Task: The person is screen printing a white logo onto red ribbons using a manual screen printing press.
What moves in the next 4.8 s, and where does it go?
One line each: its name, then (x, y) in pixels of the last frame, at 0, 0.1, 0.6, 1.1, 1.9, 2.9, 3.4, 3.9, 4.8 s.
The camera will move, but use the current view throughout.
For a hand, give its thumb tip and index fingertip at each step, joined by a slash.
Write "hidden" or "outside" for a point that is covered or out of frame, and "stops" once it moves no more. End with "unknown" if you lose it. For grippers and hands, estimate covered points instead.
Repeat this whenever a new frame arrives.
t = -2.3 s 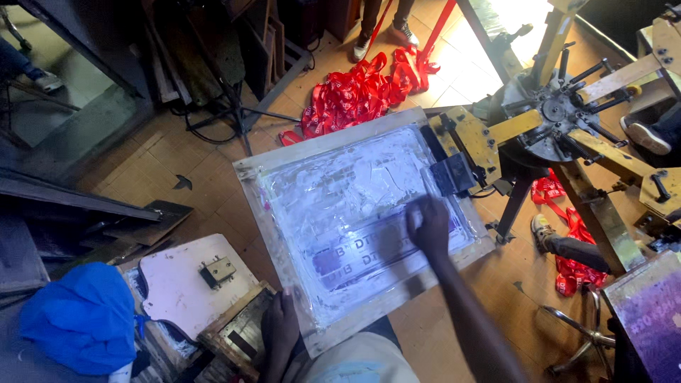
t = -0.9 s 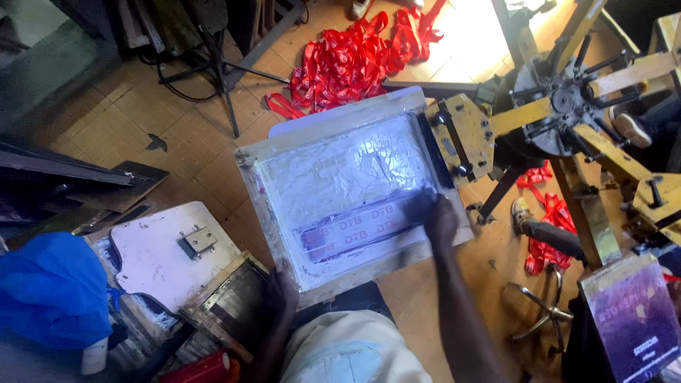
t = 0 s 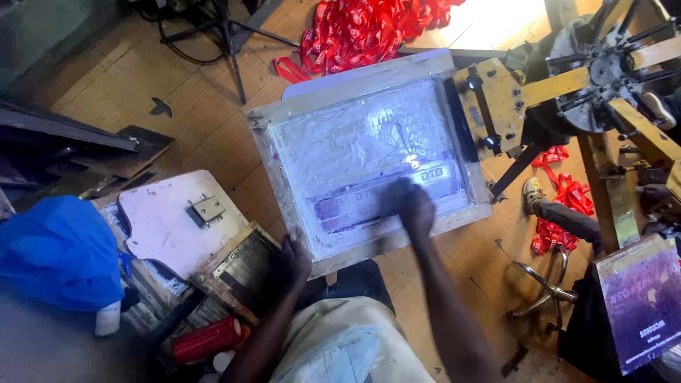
wooden screen printing frame: (370, 165) (367, 164) (366, 165) (360, 165) (355, 157) (362, 168) (364, 166) (393, 182) (411, 122)
small dark squeegee: (396, 197) (363, 204) (329, 216) (461, 174) (289, 214) (419, 135) outside stops
left hand: (291, 235)/(299, 240) (292, 235)/(298, 240) (292, 235)/(295, 236) (288, 232)/(296, 236) (290, 231)/(290, 239) (289, 236)/(293, 240) (288, 232)/(294, 235) (285, 249)/(291, 263) (310, 242)/(313, 242)
right hand: (407, 195)/(410, 192) (374, 209)/(379, 204) (350, 220)/(354, 209) (456, 171)/(471, 170) (314, 225)/(320, 208) (433, 125)/(441, 117) (401, 195)/(404, 183) (391, 305)/(399, 290) (436, 217)/(433, 224)

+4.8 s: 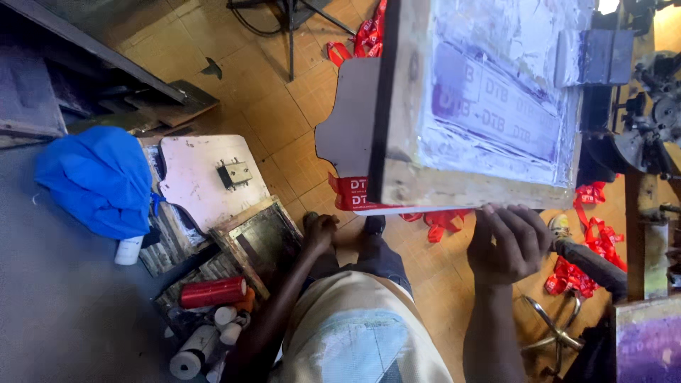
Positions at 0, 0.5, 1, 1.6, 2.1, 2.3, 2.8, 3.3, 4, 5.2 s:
wooden screen printing frame: (490, 96) (662, 11) stops
red ribbon: (356, 201) (420, 201) (427, 201) (431, 198) (473, 193) (430, 193) (374, 199) (364, 204) (359, 204) (356, 204)
left hand: (335, 220)/(337, 222) (343, 206)/(351, 212) (347, 210)/(347, 212) (348, 208)/(343, 209) (334, 194)/(326, 187) (273, 200)/(271, 195) (222, 210)/(220, 208) (203, 221)/(212, 220) (198, 215)/(207, 216) (177, 246)/(180, 230)
right hand: (483, 204)/(479, 209) (496, 203)/(498, 202) (528, 193)/(520, 201) (535, 188)/(535, 196) (642, 199)/(631, 190) (600, 193)/(601, 201) (507, 207)/(516, 195) (525, 199)/(525, 205) (518, 200)/(521, 205) (506, 207)/(506, 204)

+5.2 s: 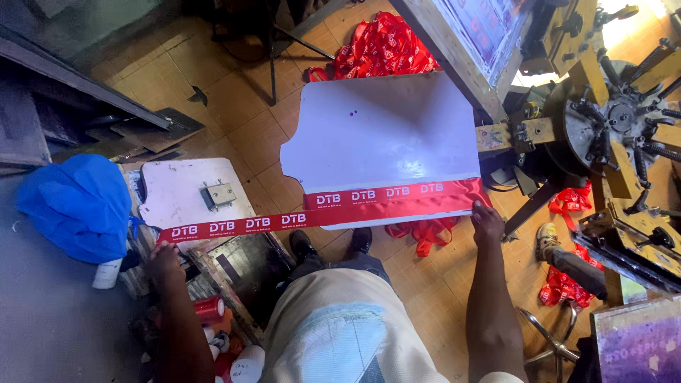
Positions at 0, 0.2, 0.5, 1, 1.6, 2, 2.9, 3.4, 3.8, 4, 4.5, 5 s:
red ribbon: (321, 218) (320, 219) (322, 219) (337, 213) (387, 202) (396, 203) stops
red ribbon: (390, 194) (390, 194) (390, 194) (390, 194) (390, 194) (390, 194) (404, 193) (411, 190) (410, 199) (391, 196) (338, 199) (330, 202)
left hand: (138, 265)/(142, 249) (161, 271)/(157, 251) (159, 239)/(169, 232) (185, 225)/(191, 238) (322, 227)/(319, 213) (289, 195)/(301, 205) (307, 209)/(306, 210) (316, 209)/(312, 211) (250, 205)/(252, 201) (225, 213)/(225, 212) (172, 221)/(178, 217) (160, 233)/(159, 221)
right hand: (474, 216)/(475, 213) (475, 218)/(476, 215) (476, 213)/(480, 205) (466, 202)/(483, 207) (441, 207)/(447, 205) (482, 190)/(480, 191) (508, 190)/(509, 191) (502, 198)/(512, 191) (583, 201)/(581, 192) (557, 187)/(557, 190) (496, 187)/(500, 191) (493, 190)/(497, 197)

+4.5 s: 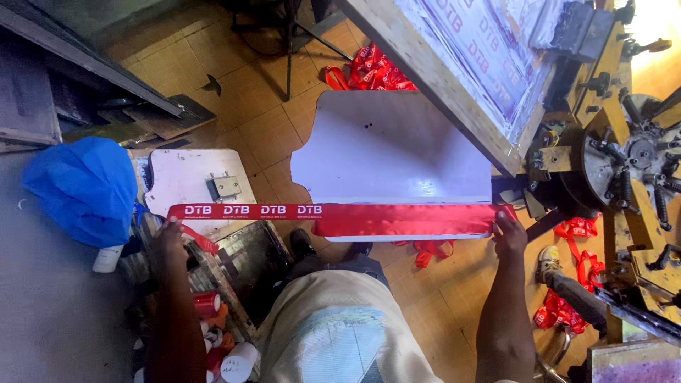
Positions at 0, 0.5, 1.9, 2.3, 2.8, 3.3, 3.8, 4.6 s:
wooden screen printing frame: (468, 53) (468, 53) (468, 53) (468, 53) (468, 53) (486, 32) (479, 50) (433, 165)
red ribbon: (338, 212) (330, 214) (328, 213) (383, 212) (396, 210) (399, 212) (399, 212) hidden
left hand: (171, 214)/(178, 210) (158, 226)/(158, 213) (166, 214)/(160, 214) (303, 217)/(298, 204) (317, 228)/(310, 211) (313, 235)/(304, 228) (306, 240)/(310, 239) (290, 215)/(285, 233)
right hand: (500, 212)/(504, 216) (497, 214)/(500, 221) (490, 210)/(497, 222) (395, 222)/(400, 215) (467, 212)/(472, 210) (449, 154)/(468, 151) (472, 177)/(471, 177) (435, 229)/(439, 230)

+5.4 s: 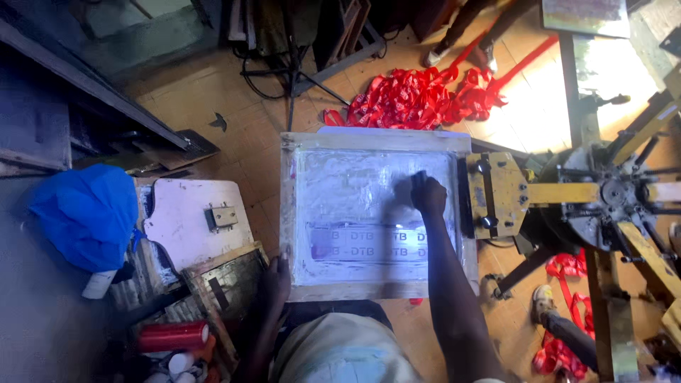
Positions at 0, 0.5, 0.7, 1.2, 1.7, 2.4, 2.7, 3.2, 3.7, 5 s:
wooden screen printing frame: (375, 216) (371, 210) (369, 208) (363, 203) (364, 202) (361, 200) (360, 199) (359, 198) (364, 199) (367, 208)
small dark squeegee: (419, 187) (443, 227) (429, 233) (443, 231) (338, 224) (404, 225) (434, 230) (311, 210) (247, 207) (541, 132)
left hand: (285, 255)/(286, 264) (286, 253)/(288, 263) (286, 252)/(287, 264) (288, 250)/(287, 262) (286, 248)/(286, 254) (285, 250)/(285, 255) (283, 250)/(285, 253) (282, 246)/(284, 244) (282, 250)/(282, 254) (282, 251)/(282, 265)
right hand: (413, 184)/(421, 182) (445, 234)/(454, 232) (437, 243)/(446, 238) (450, 243)/(458, 239) (362, 247)/(367, 241) (429, 243)/(441, 244) (452, 244)/(464, 245) (354, 248)/(361, 242) (290, 250)/(302, 238) (379, 269)/(384, 261)

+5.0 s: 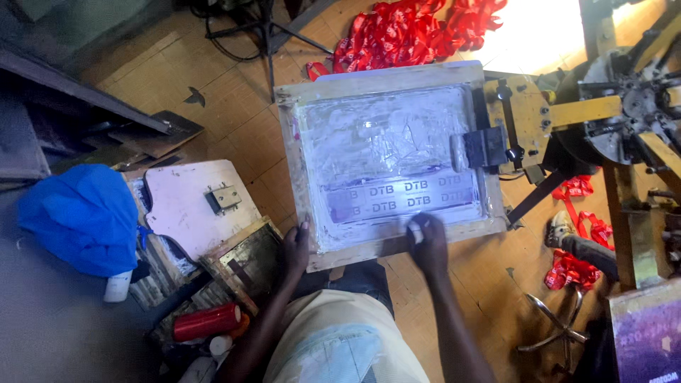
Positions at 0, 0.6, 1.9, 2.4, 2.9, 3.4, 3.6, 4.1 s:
wooden screen printing frame: (389, 165) (436, 144) (528, 34) stops
red ribbon: hidden (328, 220) (412, 201) (417, 205) (412, 205) (418, 204) (441, 205) (405, 208)
left hand: (305, 225)/(306, 238) (315, 218)/(322, 222) (331, 224)/(336, 222) (336, 222)/(334, 223) (333, 222)/(333, 221) (336, 222)/(334, 224) (336, 216)/(340, 217) (249, 229)/(248, 230)
right hand: (411, 226)/(414, 218) (439, 272)/(443, 268) (501, 194)/(517, 206) (518, 191)/(516, 195) (506, 193)/(498, 195) (516, 189)/(520, 191) (572, 196)/(574, 186) (561, 188)/(560, 204)

